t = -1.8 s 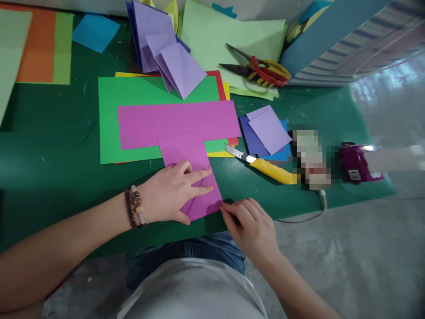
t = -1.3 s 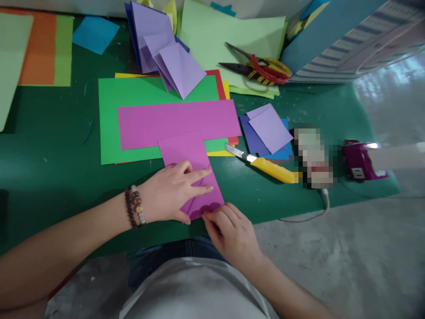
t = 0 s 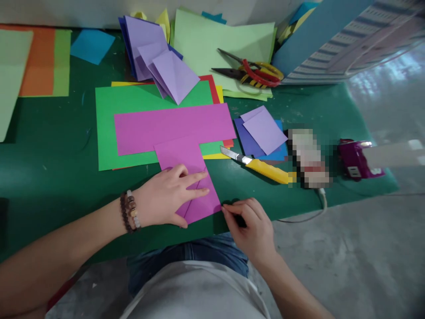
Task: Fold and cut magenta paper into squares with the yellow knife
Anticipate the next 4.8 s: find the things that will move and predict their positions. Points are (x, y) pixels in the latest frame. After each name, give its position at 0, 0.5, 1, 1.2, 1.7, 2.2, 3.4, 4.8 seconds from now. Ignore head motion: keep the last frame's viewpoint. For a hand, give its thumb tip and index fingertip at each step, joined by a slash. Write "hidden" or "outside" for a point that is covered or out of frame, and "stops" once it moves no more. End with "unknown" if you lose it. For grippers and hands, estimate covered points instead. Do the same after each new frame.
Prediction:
folded magenta paper sheet: (187, 180) (188, 180) (188, 179) (188, 180) (189, 180) (190, 183) (209, 212) (222, 210)
left hand: (187, 228)/(208, 192) (187, 227)/(208, 193) (187, 227)/(208, 193) (187, 228)/(209, 193) (182, 235)/(208, 193) (183, 242)/(210, 194) (185, 240)/(194, 239) (203, 265)/(159, 203)
right hand: (229, 208)/(229, 212) (225, 211)/(224, 218) (223, 212)/(220, 218) (218, 215)/(216, 222) (193, 225)/(192, 232) (213, 207)/(215, 197) (227, 258)/(221, 257) (259, 248)/(281, 239)

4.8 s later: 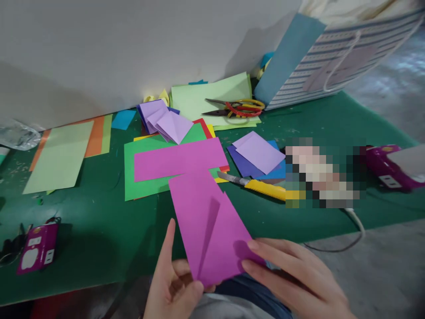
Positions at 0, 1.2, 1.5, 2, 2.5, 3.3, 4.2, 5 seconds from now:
folded magenta paper sheet: (212, 229) (181, 181) (161, 176) (158, 175) (157, 178) (161, 178) stops
yellow utility knife: (260, 187) (260, 187) (253, 182) (234, 221) (227, 216) (216, 218) stops
left hand: (192, 270)/(169, 225) (211, 205)/(207, 212) (194, 186)/(188, 189) (188, 175)/(184, 178) (186, 176)/(181, 175) (186, 175)/(183, 176) (195, 177)/(187, 175) (195, 178)/(186, 175)
right hand: (253, 267)/(250, 249) (216, 167)/(221, 191) (240, 174)/(237, 167) (230, 215)/(228, 203) (221, 210)/(219, 198) (211, 212)/(210, 214) (210, 213)/(209, 212) (211, 211)/(209, 210)

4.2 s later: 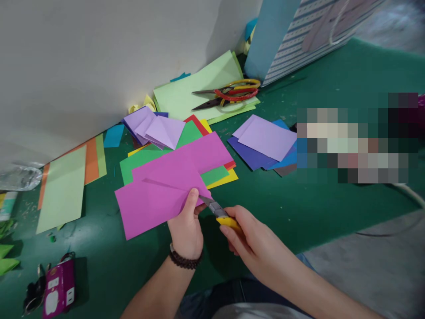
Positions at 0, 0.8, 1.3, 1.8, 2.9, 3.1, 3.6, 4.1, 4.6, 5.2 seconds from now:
folded magenta paper sheet: (161, 198) (162, 199) (159, 204) (172, 202) (198, 216) (199, 225) (196, 213) (194, 217) (195, 218) (193, 220)
yellow utility knife: (232, 223) (233, 222) (241, 215) (247, 176) (224, 136) (221, 147) (225, 144) (227, 147) (226, 149) (226, 145)
left hand: (197, 189)/(188, 186) (197, 190)/(187, 187) (198, 194)/(186, 180) (169, 214)/(136, 168) (185, 190)/(186, 183) (185, 192)/(186, 182) (188, 192)/(192, 187) (184, 193)/(189, 182) (186, 192)/(189, 180) (184, 190)/(188, 185)
right hand: (224, 225)/(223, 222) (224, 223)/(222, 220) (237, 217)/(216, 196) (243, 185)/(208, 178) (222, 151)/(209, 147) (221, 158)/(209, 152) (224, 155)/(212, 153) (228, 156)/(216, 149) (227, 158)/(215, 151) (224, 155)/(218, 148)

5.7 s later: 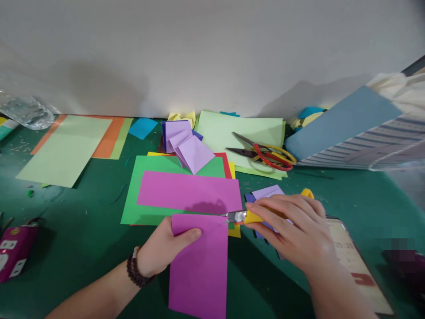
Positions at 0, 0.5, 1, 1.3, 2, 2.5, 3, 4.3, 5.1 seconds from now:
folded magenta paper sheet: (199, 264) (199, 264) (200, 260) (201, 250) (207, 260) (200, 260) (197, 264) stops
yellow utility knife: (261, 214) (262, 215) (270, 212) (263, 216) (257, 218) (259, 218) (253, 220) (248, 223) (246, 221)
left hand: (203, 229)/(206, 222) (204, 231)/(207, 225) (202, 228)/(206, 223) (201, 225)/(205, 217) (204, 230)/(209, 227) (205, 236)/(208, 223) (203, 231)/(206, 227) (206, 237)/(208, 230) (208, 235)/(211, 230)
right hand: (251, 216)/(250, 207) (251, 216)/(251, 209) (258, 213)/(259, 207) (253, 217)/(252, 212) (248, 218)/(244, 211) (246, 219)/(246, 215) (243, 221)/(244, 216) (238, 224)/(240, 218) (237, 222)/(238, 216)

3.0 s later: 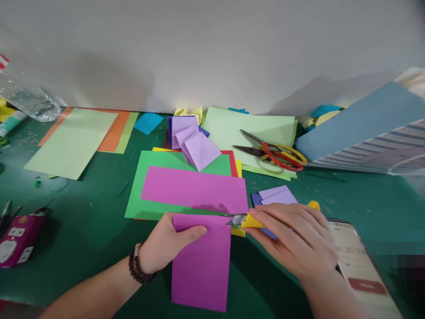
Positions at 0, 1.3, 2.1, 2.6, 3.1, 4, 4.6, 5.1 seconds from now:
folded magenta paper sheet: (201, 261) (199, 265) (202, 263) (224, 282) (242, 286) (222, 259) (218, 244) (223, 259)
yellow utility knife: (260, 219) (255, 222) (253, 220) (343, 230) (407, 230) (332, 206) (346, 210) (334, 210)
left hand: (208, 228)/(211, 224) (211, 234)/(212, 227) (213, 232)/(216, 227) (254, 248)/(244, 226) (261, 228)/(225, 212) (244, 211)/(215, 205) (235, 194)/(229, 214) (239, 195)/(209, 224)
right hand: (249, 219)/(252, 215) (244, 223)/(247, 217) (244, 220)/(245, 214) (318, 227)/(332, 218) (373, 228)/(403, 214) (316, 207)/(323, 195) (324, 208)/(338, 202) (316, 209)/(327, 201)

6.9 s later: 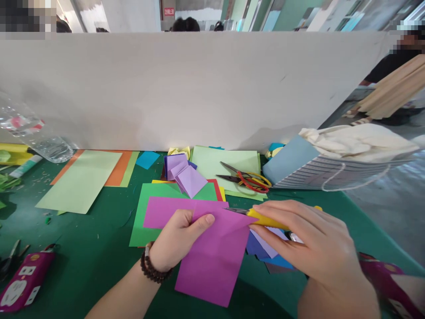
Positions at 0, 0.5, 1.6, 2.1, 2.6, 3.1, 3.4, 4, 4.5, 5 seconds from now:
folded magenta paper sheet: (214, 253) (212, 258) (215, 256) (213, 256) (214, 253) (210, 259) (211, 253) (217, 264) (218, 265) (220, 266)
yellow utility knife: (264, 217) (267, 218) (260, 215) (268, 216) (265, 216) (273, 218) (269, 218) (262, 217) stops
left hand: (216, 214)/(200, 237) (220, 216)/(200, 240) (216, 216)/(210, 239) (212, 213)/(195, 233) (209, 211)/(188, 233) (210, 212)/(190, 237) (208, 213)/(191, 236) (212, 213)/(192, 237) (211, 215)/(194, 239) (217, 216)/(193, 239)
right hand: (257, 218)/(256, 212) (261, 219)/(259, 213) (256, 216)/(255, 211) (262, 216)/(262, 211) (258, 215)/(258, 210) (267, 217)/(265, 212) (264, 218)/(263, 211) (262, 217)/(256, 210) stops

